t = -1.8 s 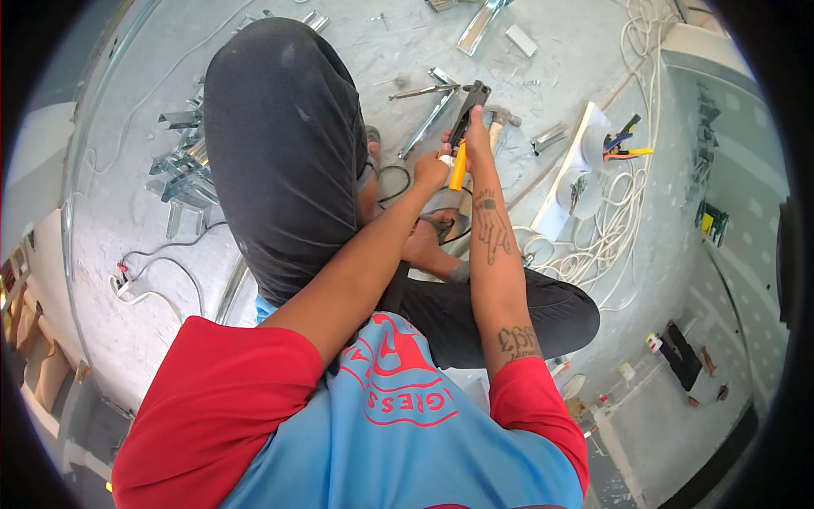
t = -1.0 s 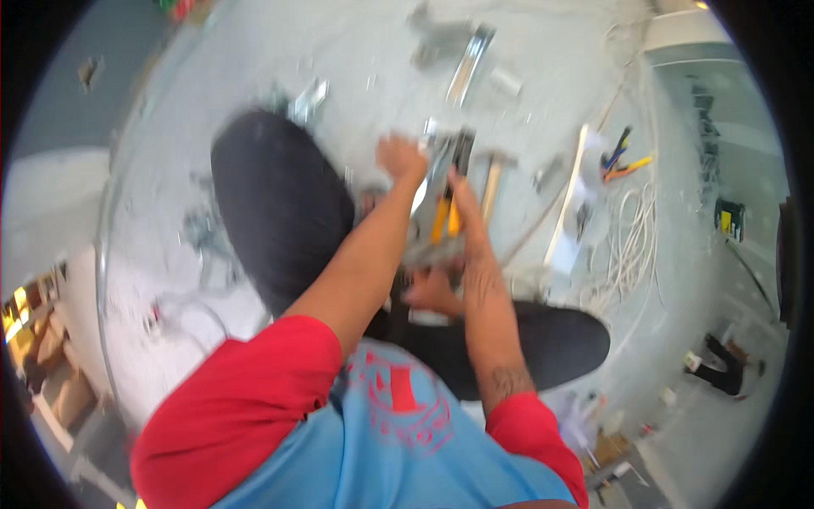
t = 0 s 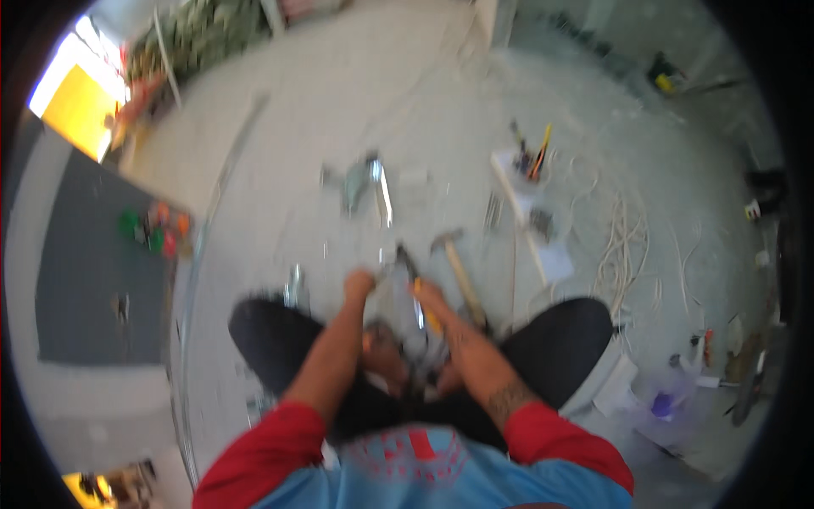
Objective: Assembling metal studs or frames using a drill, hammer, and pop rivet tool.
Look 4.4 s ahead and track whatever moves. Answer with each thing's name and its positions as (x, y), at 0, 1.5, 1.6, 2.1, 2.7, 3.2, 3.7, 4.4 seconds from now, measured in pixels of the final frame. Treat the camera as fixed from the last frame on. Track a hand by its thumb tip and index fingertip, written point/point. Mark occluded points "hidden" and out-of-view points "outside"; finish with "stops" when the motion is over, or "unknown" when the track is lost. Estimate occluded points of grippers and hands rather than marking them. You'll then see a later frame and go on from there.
left hand: (369, 280)/(365, 281) (421, 302)/(438, 311) (424, 304)/(440, 314) (424, 301)/(438, 309) (427, 304)/(440, 310) (423, 304)/(438, 311) (424, 301)/(439, 307) (412, 306)/(434, 310)
right hand: (402, 283)/(413, 290) (412, 297)/(436, 300) (409, 283)/(432, 292) (407, 279)/(420, 295) (412, 294)/(443, 292) (409, 287)/(422, 300) (411, 294)/(438, 293) (410, 279)/(415, 299)

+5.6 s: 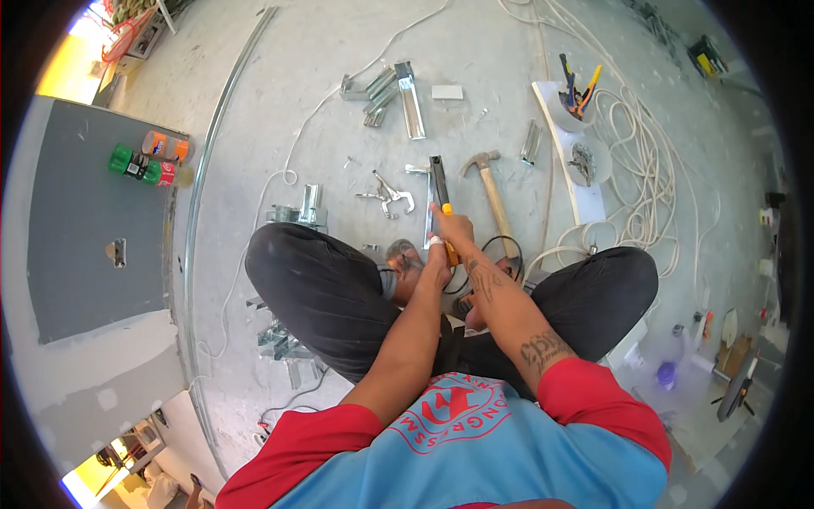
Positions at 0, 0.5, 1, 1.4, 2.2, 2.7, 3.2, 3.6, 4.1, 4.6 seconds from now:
pop rivet tool with yellow handles: (443, 201) (444, 194) (446, 199) (445, 203) (507, 196) (515, 190) (512, 190) (514, 192) (532, 202) (544, 207)
L-shaped metal stud bracket: (429, 206) (429, 206) (429, 206) (429, 206) (429, 206) (429, 206) (429, 206) (429, 206) (450, 158) (494, 94)
left hand: (435, 230)/(455, 232) (440, 230)/(451, 234) (433, 229)/(449, 236) (434, 225)/(460, 227) (481, 219)/(482, 236) (507, 224)/(496, 233) (510, 229)/(500, 241) (483, 230)/(474, 246) (448, 199)/(433, 192) (422, 132)/(413, 130)
right hand: (429, 205)/(447, 225) (437, 193)/(453, 216) (430, 206)/(441, 223) (435, 210)/(451, 227) (518, 197)/(520, 211) (517, 193)/(520, 208) (514, 191)/(516, 204) (524, 190)/(529, 203) (521, 213)/(529, 217) (525, 222)/(537, 218)

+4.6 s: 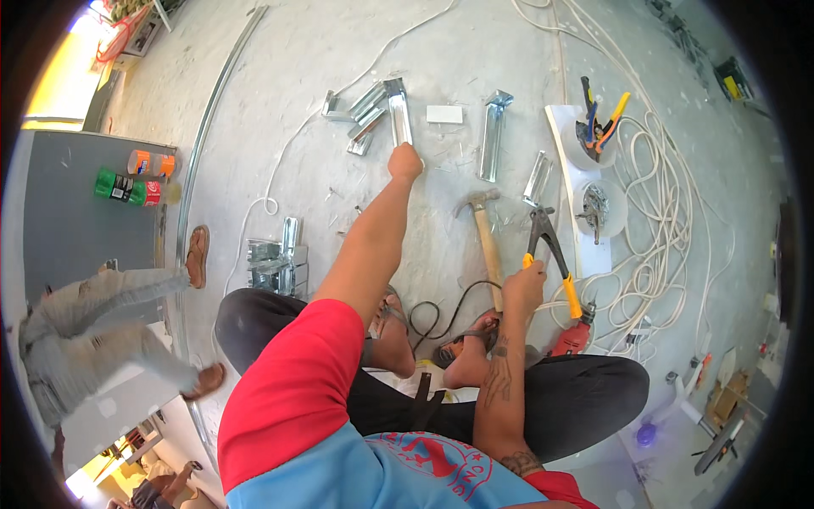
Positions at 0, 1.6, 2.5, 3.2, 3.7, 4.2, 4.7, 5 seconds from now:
pop rivet tool with yellow handles: (546, 248) hidden (534, 265) stops
silver locking C-clamp pliers: (372, 237) (372, 237) (372, 237) (372, 237) (382, 245) (393, 198) outside (437, 489)
L-shaped metal stud bracket: (399, 115) (519, 404) (490, 427) (554, 378) (586, 394) (487, 440) (491, 454) (486, 455)
left hand: (417, 157)/(407, 153) (461, 333)/(460, 256) (382, 190)/(422, 161) (366, 225)/(367, 218) (373, 222)/(374, 214) (384, 191)/(377, 182) (373, 393)/(401, 333) (381, 445)/(403, 401)
right hand: (520, 273)/(534, 268) (482, 339)/(524, 245) (501, 321)/(524, 253) (530, 314)/(554, 222) (540, 318)/(578, 236) (464, 384)/(496, 339) (465, 405)/(488, 362) (469, 407)/(483, 367)

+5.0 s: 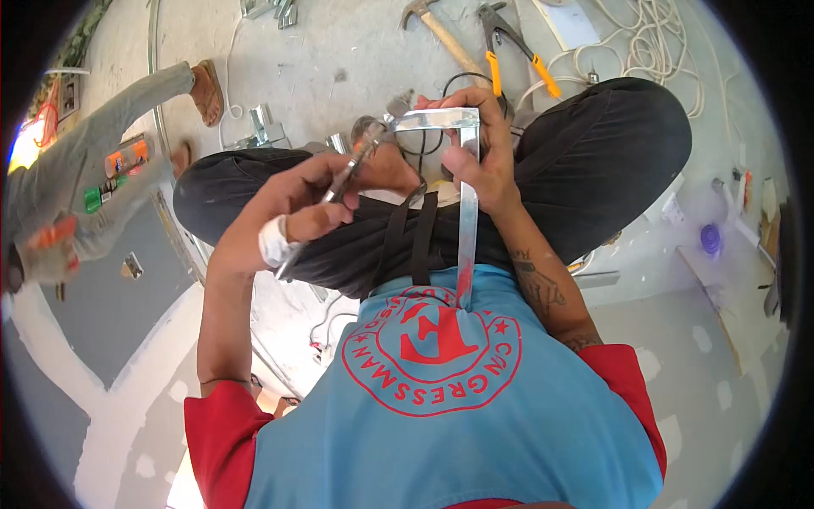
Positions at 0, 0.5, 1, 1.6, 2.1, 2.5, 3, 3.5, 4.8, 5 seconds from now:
silver locking C-clamp pliers: (343, 181) (385, 192) (403, 158) (405, 156) (403, 165) (390, 168) (405, 159) (340, 66) (343, 39) (338, 35)
L-shaped metal stud bracket: (469, 172) (464, 164) (463, 164) (462, 166) (464, 169) (460, 169) (476, 172) (453, 113) (393, 68) (399, 64)
left hand: (333, 216)/(365, 170) (392, 211)/(391, 233) (413, 181)/(392, 210) (410, 181)/(382, 214) (411, 195)/(386, 212) (413, 194)/(391, 193) (431, 185)/(405, 182) (419, 133)/(388, 113) (358, 67)/(355, 70) (364, 62)/(363, 64)
right hand: (449, 151)/(450, 104) (506, 141)/(444, 97) (505, 146)/(442, 100) (509, 147)/(441, 102) (523, 166)/(445, 100) (498, 167)/(442, 106) (516, 169)/(460, 96) (555, 62)/(504, 21) (579, 132)/(582, 131) (581, 169)/(585, 169)

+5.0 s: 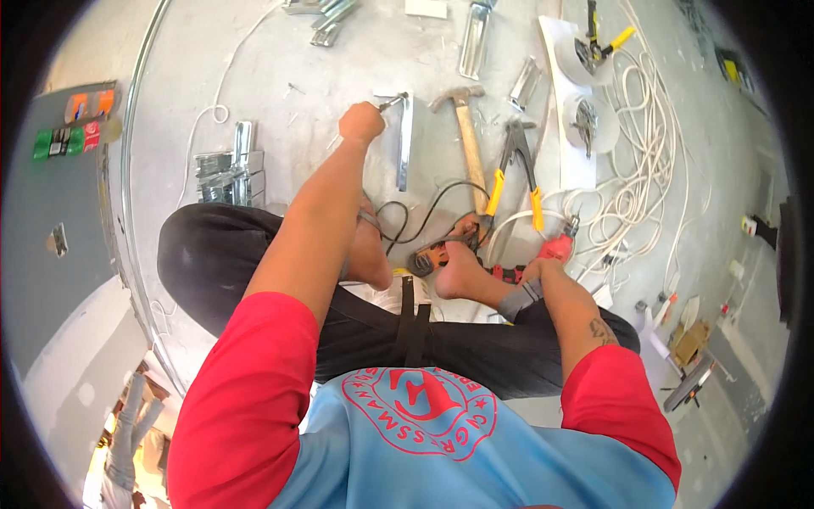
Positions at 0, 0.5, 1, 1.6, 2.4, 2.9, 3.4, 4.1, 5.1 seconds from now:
silver locking C-clamp pliers: (387, 103) (390, 100) (397, 95) stops
red corded power drill: (552, 252) (555, 239) (612, 228) (481, 101) (453, 89) (443, 85) stops
left hand: (373, 118)/(370, 118) (375, 116)/(373, 112) (385, 114)/(384, 109) (393, 113)/(391, 110) stops
right hand: (528, 283)/(530, 282) (565, 246)/(551, 239) (621, 240)/(616, 226) (478, 105)/(497, 95) (442, 92)/(475, 79) (430, 92)/(452, 75) (433, 88)/(454, 69) (440, 90)/(463, 77) (437, 87)/(458, 75)

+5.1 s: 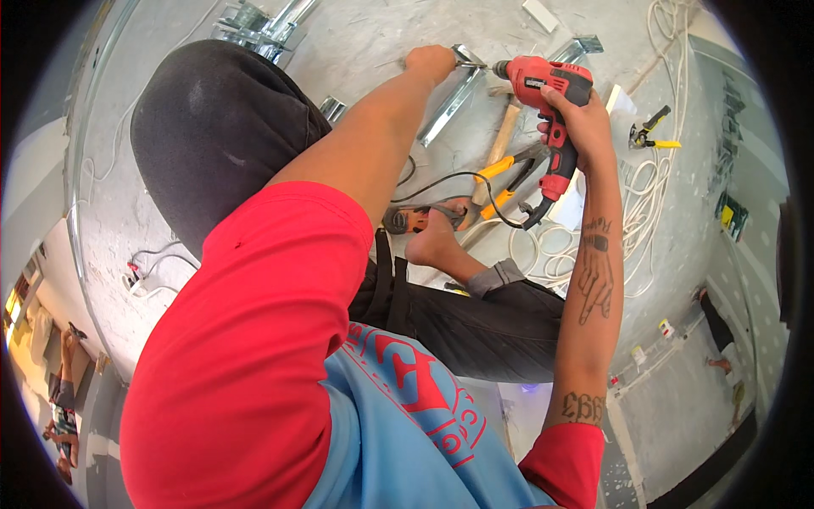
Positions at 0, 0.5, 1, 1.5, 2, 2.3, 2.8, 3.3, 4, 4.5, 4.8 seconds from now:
silver locking C-clamp pliers: (464, 61) (465, 62) (463, 63) (461, 62) (462, 61) (462, 61) (463, 60) (462, 61) (438, 54) (421, 50) (421, 50)
L-shaped metal stud bracket: (453, 103) (453, 103) (454, 102) (453, 101) (453, 100) (452, 100) (451, 101) (451, 95) (449, 94) (497, 119) (497, 119)
red corded power drill: (548, 87) (545, 76) (546, 77) (539, 74) (542, 80) (542, 84) (534, 86) (525, 102) (653, 240) (534, 266) (526, 260)
left hand: (448, 67)/(443, 66) (450, 68)/(442, 65) (449, 69)/(441, 66) (449, 69)/(442, 66) (448, 67)/(443, 65) (448, 67)/(442, 65) (446, 66)/(445, 65) (449, 67)/(442, 66) (421, 56)/(419, 53) (484, 118)/(486, 105) (476, 158)/(481, 139)
right hand: (544, 89)/(557, 90) (530, 77)/(547, 76) (538, 86)/(553, 80) (537, 92)/(548, 70) (547, 103)/(551, 70) (551, 108)/(554, 68) (558, 114)/(541, 67) (565, 123)/(528, 88) (638, 275)/(657, 254) (516, 280)/(516, 267) (515, 274)/(510, 254)

